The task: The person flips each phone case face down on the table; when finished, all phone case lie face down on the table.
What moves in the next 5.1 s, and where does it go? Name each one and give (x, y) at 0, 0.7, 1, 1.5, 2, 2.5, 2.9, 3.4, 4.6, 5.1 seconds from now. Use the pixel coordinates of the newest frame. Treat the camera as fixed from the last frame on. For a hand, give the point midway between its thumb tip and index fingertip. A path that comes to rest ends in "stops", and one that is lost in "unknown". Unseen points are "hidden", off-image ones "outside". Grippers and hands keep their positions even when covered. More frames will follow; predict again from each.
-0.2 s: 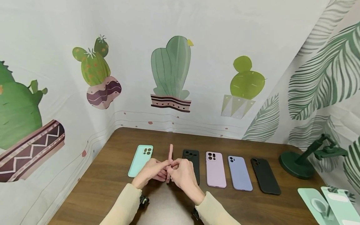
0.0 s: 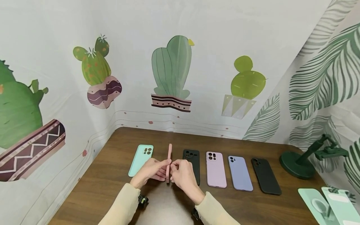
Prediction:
left hand: (171, 167) (163, 163) (162, 164) (160, 166) (160, 168) (159, 171) (159, 170) (154, 166) (129, 168) (130, 168)
right hand: (170, 168) (168, 177) (168, 177) (171, 178) (174, 178) (174, 178) (174, 178) (173, 175) (148, 173) (148, 173)

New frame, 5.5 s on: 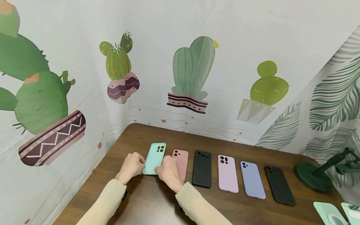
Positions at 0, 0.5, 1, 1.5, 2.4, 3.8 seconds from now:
left hand: (143, 166) (147, 165) (154, 164) (157, 164) (147, 160) (143, 164)
right hand: (161, 170) (158, 167) (157, 165) (154, 163) (151, 171) (154, 175)

